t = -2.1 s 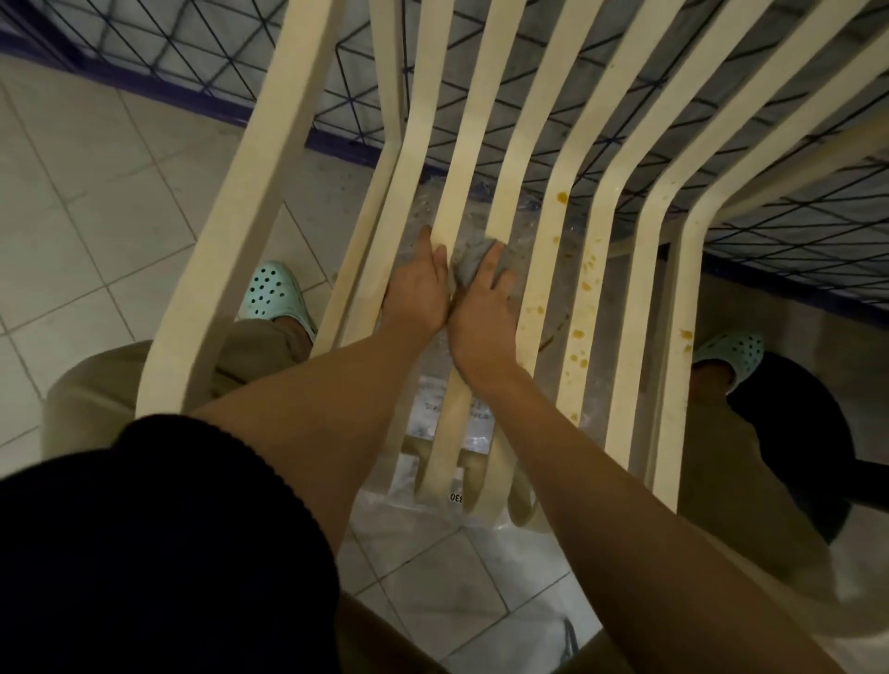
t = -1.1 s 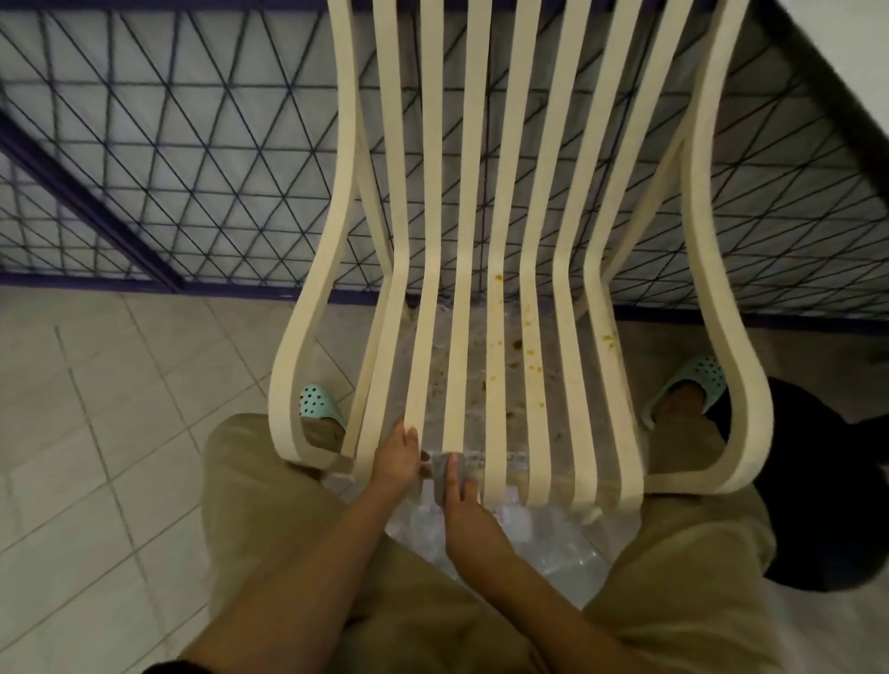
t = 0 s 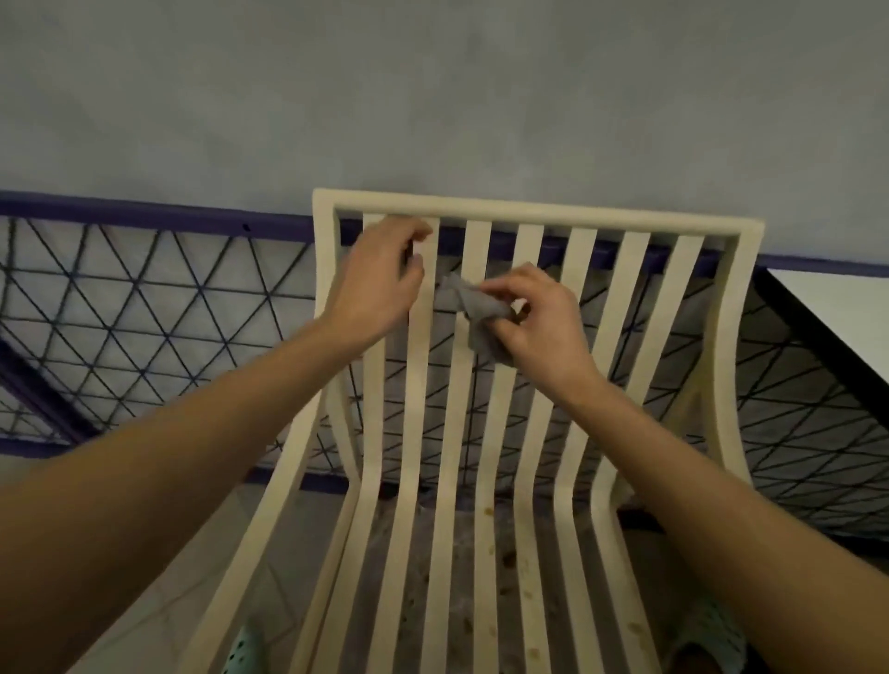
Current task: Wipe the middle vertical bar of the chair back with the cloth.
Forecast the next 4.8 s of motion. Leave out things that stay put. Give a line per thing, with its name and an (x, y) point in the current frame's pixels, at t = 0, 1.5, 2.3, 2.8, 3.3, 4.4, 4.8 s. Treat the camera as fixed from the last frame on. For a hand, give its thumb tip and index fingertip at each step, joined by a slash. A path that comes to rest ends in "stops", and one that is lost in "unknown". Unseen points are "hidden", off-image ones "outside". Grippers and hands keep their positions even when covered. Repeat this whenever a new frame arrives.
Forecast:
small gray cleaning cloth: (478, 313) (459, 227) (440, 356) (434, 437) hidden hidden (426, 536)
left hand: (418, 250)/(429, 223) (438, 173)/(451, 183) (443, 186)/(441, 187) unknown
right hand: (485, 314)/(472, 290) (472, 246)/(461, 247) (453, 364)/(446, 370) (453, 458)/(442, 455) unknown

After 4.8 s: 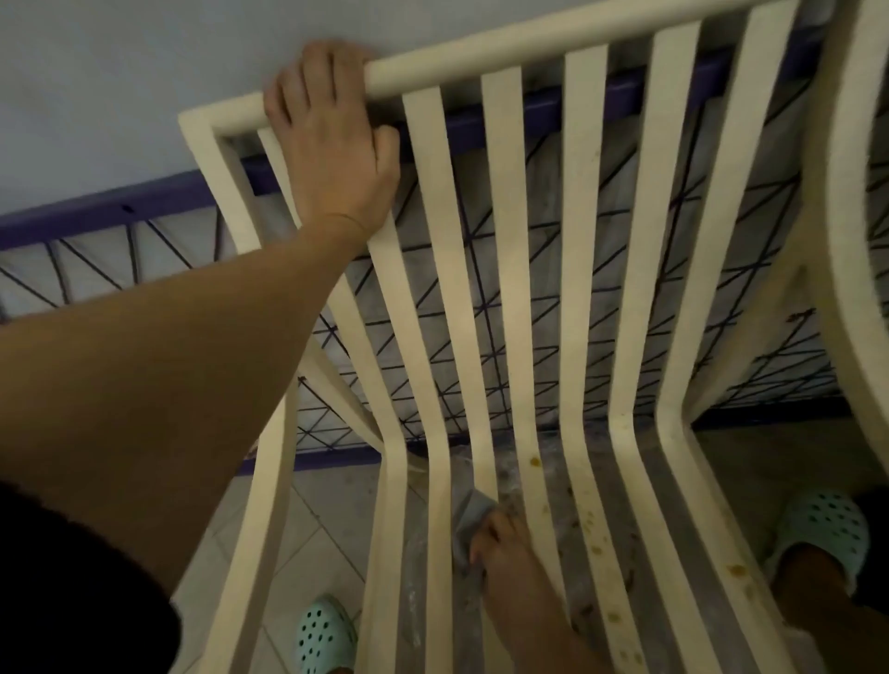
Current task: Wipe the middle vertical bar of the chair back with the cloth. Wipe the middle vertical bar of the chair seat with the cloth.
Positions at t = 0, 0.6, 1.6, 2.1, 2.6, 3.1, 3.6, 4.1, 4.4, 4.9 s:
small gray cleaning cloth: (474, 524) outside outside outside outside outside outside outside outside outside
left hand: (377, 128)/(347, 64) (372, 289)/(389, 174) outside outside outside outside outside outside outside outside
right hand: (489, 548)/(468, 537) outside outside outside outside outside outside outside outside outside

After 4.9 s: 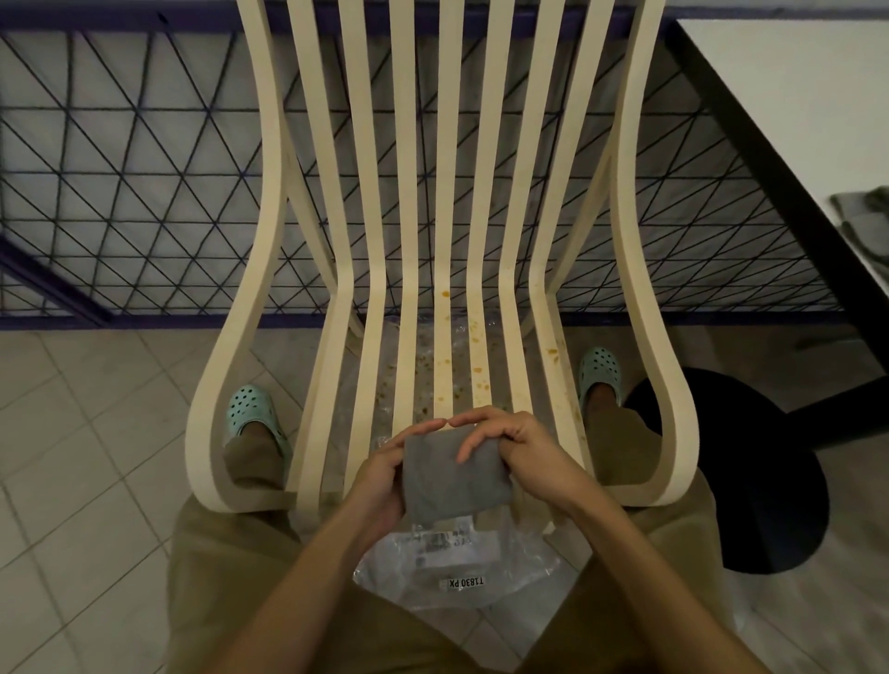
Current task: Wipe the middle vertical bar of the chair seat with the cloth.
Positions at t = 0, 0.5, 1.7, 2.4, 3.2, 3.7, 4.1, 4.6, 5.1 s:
small gray cleaning cloth: (454, 475) (441, 484) (440, 464) (440, 447) (444, 428) (443, 420) (443, 419) (442, 406) (444, 388)
left hand: (420, 440)/(442, 426) (430, 459)/(432, 437) (431, 443)/(438, 447) (416, 413)/(425, 412) (402, 410)/(387, 384) (406, 410)/(393, 378) stops
right hand: (494, 449)/(460, 462) (486, 457)/(487, 426) (428, 467)/(458, 435) (431, 454)/(431, 460) (433, 437)/(446, 433) (436, 430)/(446, 427) (432, 430)/(443, 422) (434, 419)/(447, 407) (436, 401)/(451, 387)

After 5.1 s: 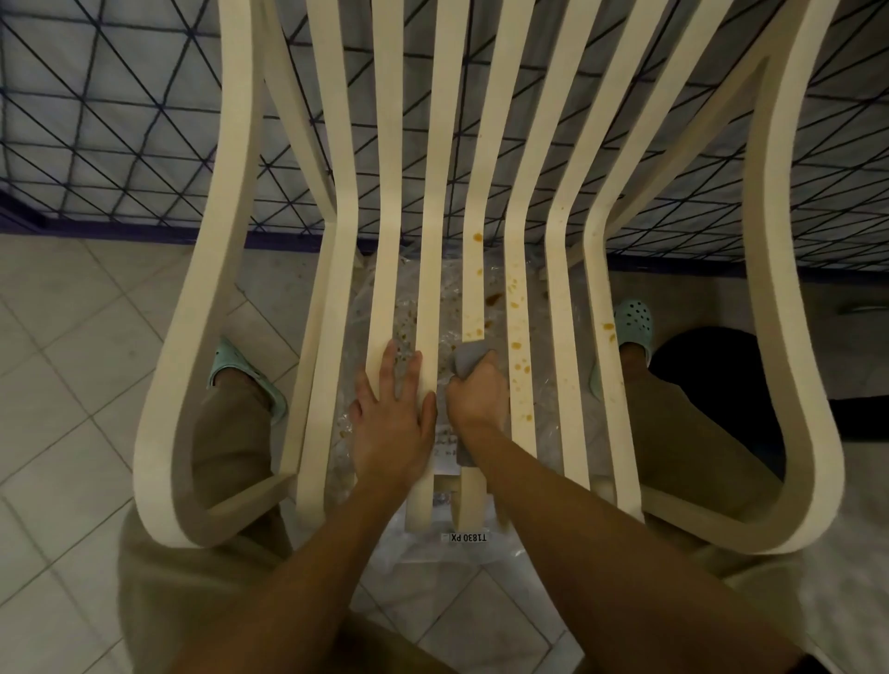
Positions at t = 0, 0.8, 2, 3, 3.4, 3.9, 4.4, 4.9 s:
small gray cleaning cloth: (469, 361) (471, 312) (470, 257) (470, 331) (470, 389) (471, 415) (468, 387) (469, 356)
left hand: (431, 394)/(411, 353) (429, 391)/(410, 347) (431, 391)/(410, 347) (429, 388)/(404, 346) (428, 388)/(404, 348) (430, 391)/(414, 350) (440, 368)/(432, 336) (438, 366)/(432, 332)
right hand: (460, 377)/(478, 359) (461, 331)/(475, 317) (463, 272)/(478, 260) (459, 343)/(479, 328) (454, 399)/(475, 380) (457, 428)/(470, 411) (460, 405)/(466, 390) (461, 379)/(480, 350)

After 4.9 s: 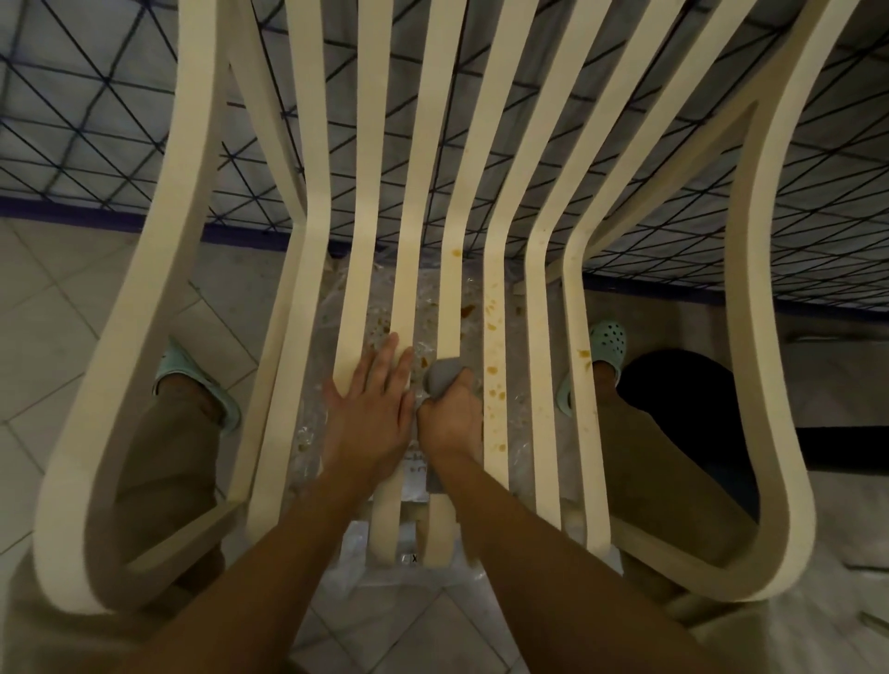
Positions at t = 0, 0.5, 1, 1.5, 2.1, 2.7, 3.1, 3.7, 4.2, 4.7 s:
small gray cleaning cloth: (442, 377) (442, 346) (447, 301) (451, 252) (451, 230) (449, 241) (443, 259) (431, 325) (441, 398) (420, 507)
left hand: (409, 388)/(405, 350) (410, 359)/(404, 318) (414, 322)/(409, 285) (416, 320)/(412, 282) (413, 320)/(412, 283) (412, 320)/(410, 282) (412, 318)/(409, 281) (406, 354)/(402, 314) (396, 433)/(390, 384) (393, 503)/(383, 447)
right hand: (432, 401)/(454, 371) (428, 367)/(449, 344) (434, 322)/(449, 301) (439, 266)/(462, 252) (432, 246)/(441, 244) (429, 245)/(437, 246) (428, 273)/(465, 253) (426, 352)/(462, 295) (430, 439)/(465, 378) (428, 531)/(458, 466)

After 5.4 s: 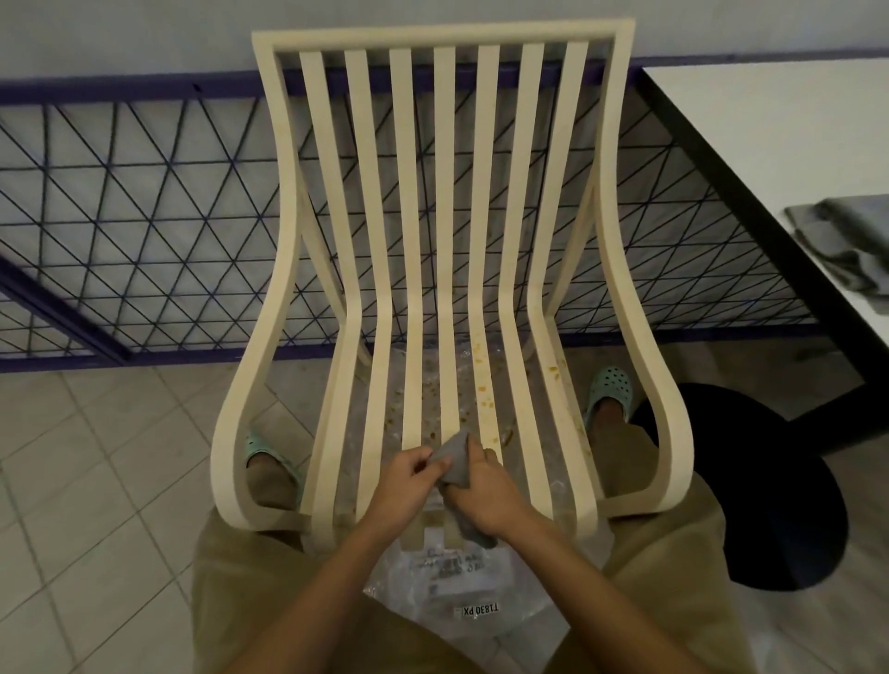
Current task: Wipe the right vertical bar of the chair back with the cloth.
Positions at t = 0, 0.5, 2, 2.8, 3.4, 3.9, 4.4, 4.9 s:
small gray cleaning cloth: (457, 472) (445, 475) (437, 427) (437, 342) (435, 323) (432, 292) (433, 238) (437, 139)
left hand: (446, 459)/(442, 481) (459, 438)/(454, 433) (427, 392)/(417, 368) (433, 373)/(423, 340) (425, 356)/(424, 326) (395, 281)/(402, 263) (383, 162)/(395, 121) (393, 90)/(395, 19)
right hand: (437, 478)/(470, 424) (458, 452)/(450, 432) (440, 411)/(442, 410) (436, 330)/(439, 334) (438, 312)/(443, 305) (436, 282)/(435, 291) (442, 219)/(439, 229) (444, 123)/(444, 112)

